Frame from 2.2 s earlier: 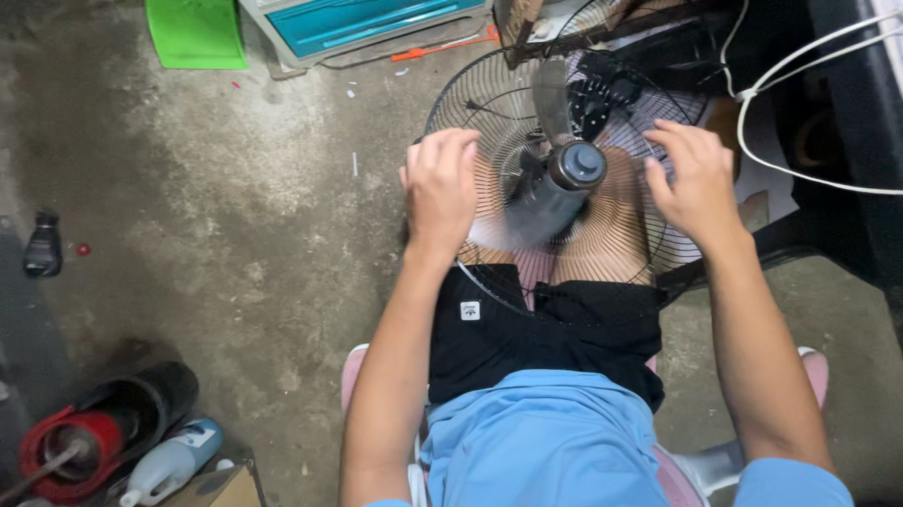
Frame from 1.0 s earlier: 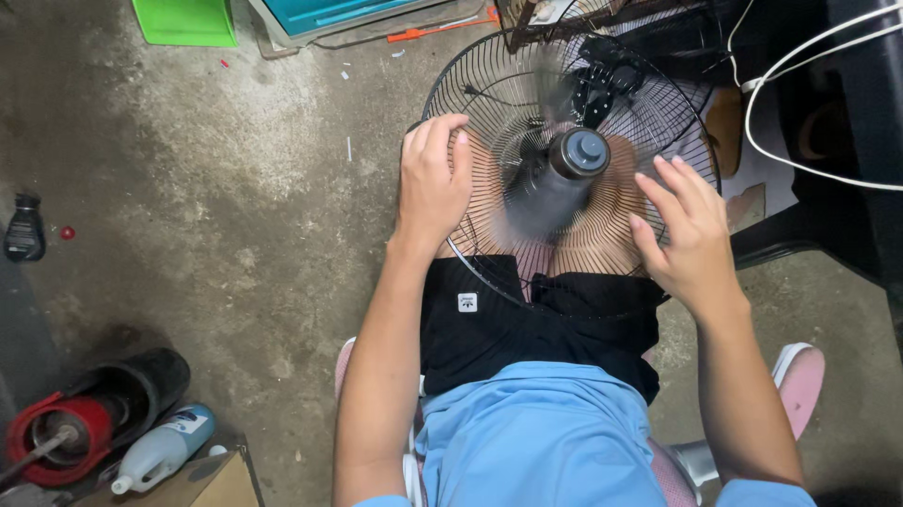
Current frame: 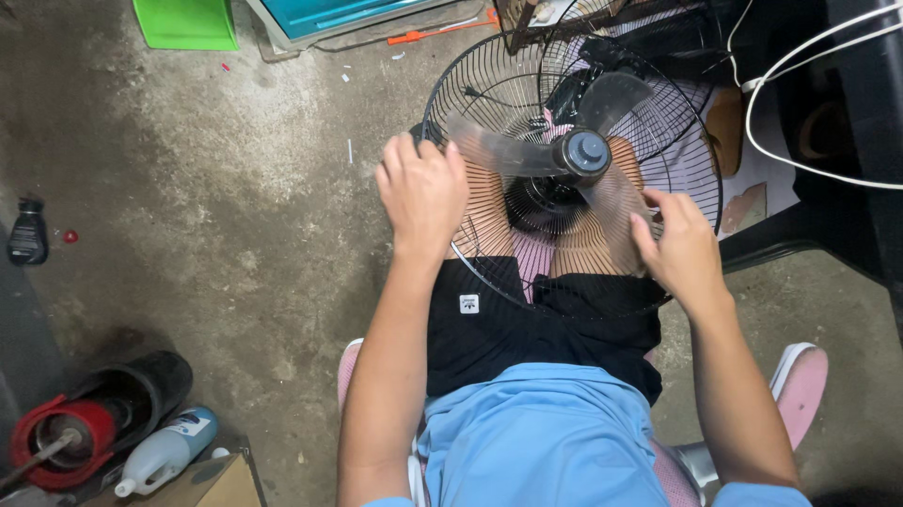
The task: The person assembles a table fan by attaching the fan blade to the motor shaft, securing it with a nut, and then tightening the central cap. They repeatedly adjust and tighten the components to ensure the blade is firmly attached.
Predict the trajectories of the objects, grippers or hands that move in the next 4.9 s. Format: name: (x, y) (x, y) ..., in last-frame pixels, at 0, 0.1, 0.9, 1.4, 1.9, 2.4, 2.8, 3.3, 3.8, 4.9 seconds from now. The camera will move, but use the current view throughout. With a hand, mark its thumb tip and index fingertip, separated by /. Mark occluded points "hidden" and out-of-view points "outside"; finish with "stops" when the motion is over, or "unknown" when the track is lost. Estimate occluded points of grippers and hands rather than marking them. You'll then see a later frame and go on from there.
left hand: (454, 148)/(426, 144) (443, 148)/(414, 145) (394, 132)/(387, 136) (477, 151)/(474, 137) (515, 193)/(509, 163) (502, 181)/(496, 152) (500, 182)/(493, 153) (504, 183)/(495, 155) (499, 180)/(490, 151) (428, 121)/(427, 106)
right hand: (635, 217)/(648, 196) (642, 203)/(650, 185) (623, 299)/(629, 302) (619, 209)/(622, 186) (598, 168)/(608, 141) (614, 162)/(618, 137) (611, 168)/(613, 143) (604, 165)/(612, 149) (619, 170)/(612, 147) (629, 177)/(591, 165)

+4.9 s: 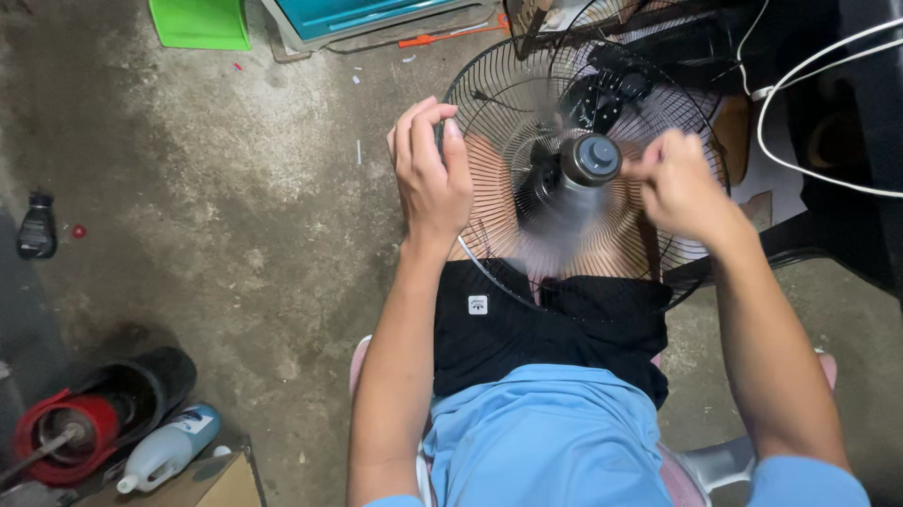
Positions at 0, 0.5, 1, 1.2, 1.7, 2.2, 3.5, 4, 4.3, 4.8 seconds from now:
left hand: (449, 127)/(448, 111) (463, 129)/(463, 115) (469, 134)/(466, 119) (472, 136)/(468, 121) (488, 145)/(484, 128) (489, 147)/(484, 130) (471, 140)/(470, 129) (479, 144)/(478, 131) (486, 147)/(486, 132) (528, 167)/(527, 128)
right hand: (643, 188)/(606, 174) (659, 156)/(664, 114) (600, 161)/(622, 139) (585, 153)/(623, 148) (584, 156)/(617, 142) (615, 167)/(596, 147) (582, 155)/(611, 146) (592, 169)/(604, 145) (646, 159)/(637, 141) (887, 250)/(896, 229)

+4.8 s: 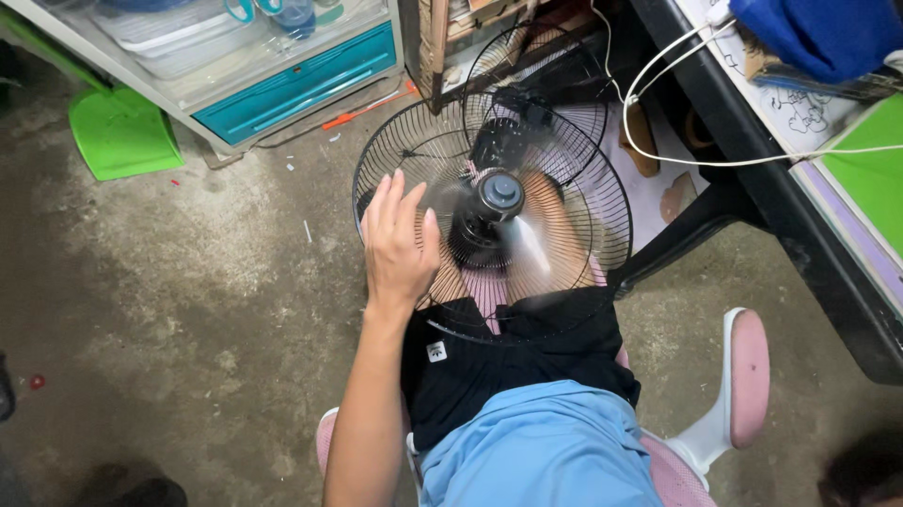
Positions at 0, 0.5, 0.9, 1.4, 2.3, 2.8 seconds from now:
translucent grey fan blade: (495, 199) (495, 199) (495, 199) (484, 211) (463, 214) (473, 210)
left hand: (429, 215)/(417, 183) (443, 221)/(431, 190) (457, 232)/(440, 194) (418, 232)/(392, 200) (458, 273)/(471, 276) (407, 224)/(416, 218)
right hand: (760, 197)/(762, 178) (706, 206)/(721, 177) (654, 220)/(674, 167) (485, 219)/(476, 174) (490, 210)/(473, 192) (492, 211)/(495, 186)

